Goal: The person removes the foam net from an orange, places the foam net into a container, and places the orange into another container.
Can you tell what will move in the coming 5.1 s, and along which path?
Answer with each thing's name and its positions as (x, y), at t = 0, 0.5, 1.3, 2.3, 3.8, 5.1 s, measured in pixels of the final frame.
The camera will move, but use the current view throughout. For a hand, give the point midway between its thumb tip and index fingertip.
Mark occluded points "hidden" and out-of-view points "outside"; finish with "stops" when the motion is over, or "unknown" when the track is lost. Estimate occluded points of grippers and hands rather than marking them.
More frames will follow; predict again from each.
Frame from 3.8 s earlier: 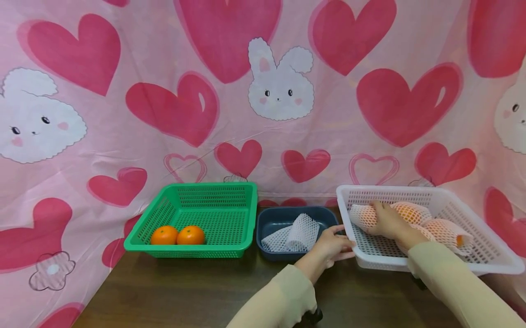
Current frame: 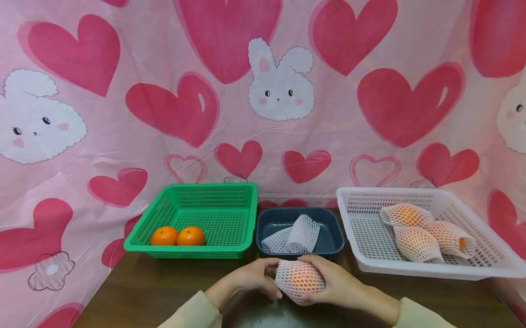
orange: (302, 281) (298, 283) (302, 284) (304, 291) stops
white foam net: (298, 281) (295, 283) (301, 284) (305, 290) stops
left hand: (286, 286) (288, 282) (291, 279) (293, 281) (294, 277) (292, 281)

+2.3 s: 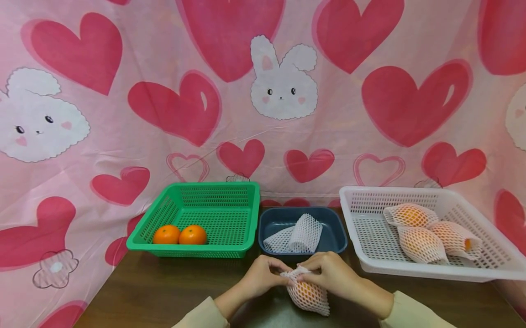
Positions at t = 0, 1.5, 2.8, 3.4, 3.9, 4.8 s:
orange: (306, 292) (304, 290) (304, 293) (299, 295) (298, 297) (295, 289)
white foam net: (307, 291) (304, 290) (304, 291) (298, 288) (298, 292) (295, 281)
right hand: (297, 278) (302, 281) (301, 281) (297, 275) (305, 290) (300, 287)

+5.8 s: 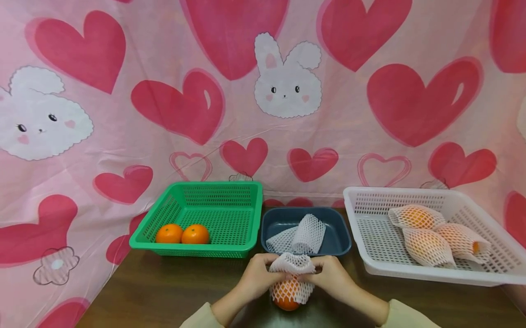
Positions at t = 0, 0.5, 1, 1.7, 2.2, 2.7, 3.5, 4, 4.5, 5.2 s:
orange: (288, 295) (285, 304) (285, 293) (288, 296) (286, 293) (279, 272) (247, 237) (228, 222) (224, 224) (223, 228)
white foam net: (293, 278) (293, 271) (293, 245) (293, 225) (294, 228) (289, 233) (286, 234) (292, 231) stops
left hand: (291, 275) (292, 280) (298, 295) (297, 302) (297, 298) (290, 275) (256, 233) (234, 217) (228, 219) (227, 225)
right hand: (298, 278) (296, 275) (299, 248) (299, 224) (309, 220) (293, 240) (293, 232) (276, 226) (258, 231) (255, 233)

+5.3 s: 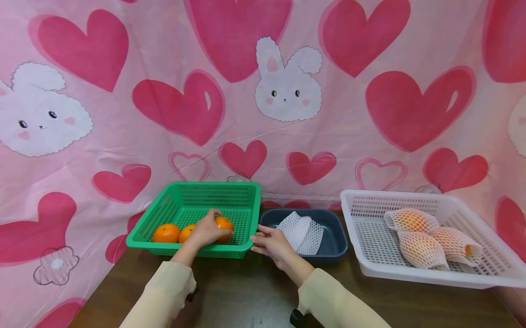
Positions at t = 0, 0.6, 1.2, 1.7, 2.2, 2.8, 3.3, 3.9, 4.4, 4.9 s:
left hand: (225, 226) (226, 234) (225, 235) (225, 234) (231, 227) (250, 217) (275, 217) (315, 231) (337, 235) (352, 238)
right hand: (253, 234) (252, 234) (252, 234) (253, 234) (256, 233) (271, 226) (309, 228) (364, 233) (403, 234) (416, 241)

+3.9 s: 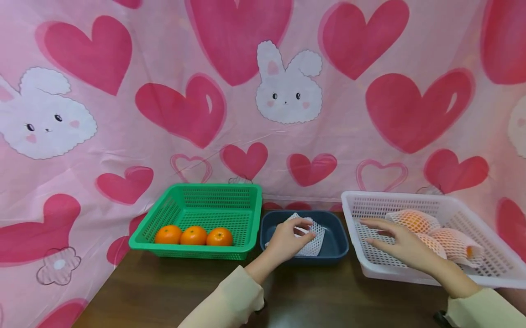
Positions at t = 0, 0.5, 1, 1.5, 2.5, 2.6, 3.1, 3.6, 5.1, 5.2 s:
orange in white foam net: (428, 246) (428, 246) (418, 251) (414, 249) (403, 241) (401, 239) (385, 232) (369, 235) (318, 276) (315, 278)
left hand: (316, 232) (338, 236) (353, 239) (358, 244) (358, 244) (358, 244) (357, 247) (350, 246) (307, 281) (304, 282)
right hand: (365, 234) (403, 235) (418, 242) (413, 249) (404, 244) (402, 243) (381, 236) (364, 237) (311, 276) (309, 278)

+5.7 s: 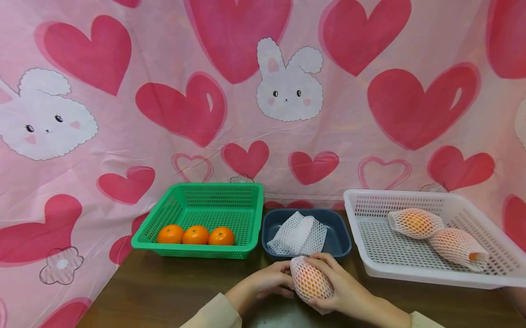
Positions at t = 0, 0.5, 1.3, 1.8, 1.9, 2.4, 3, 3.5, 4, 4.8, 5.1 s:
orange in white foam net: (311, 282) (311, 287) (315, 293) (314, 296) (314, 296) (304, 290) (303, 293) (301, 297) (299, 290) stops
left hand: (303, 281) (301, 281) (306, 274) (308, 277) (308, 277) (306, 267) (304, 272) (305, 282) (303, 275) stops
right hand: (306, 283) (304, 287) (317, 271) (318, 278) (318, 279) (314, 274) (311, 285) (312, 289) (307, 278) (306, 286) (304, 282)

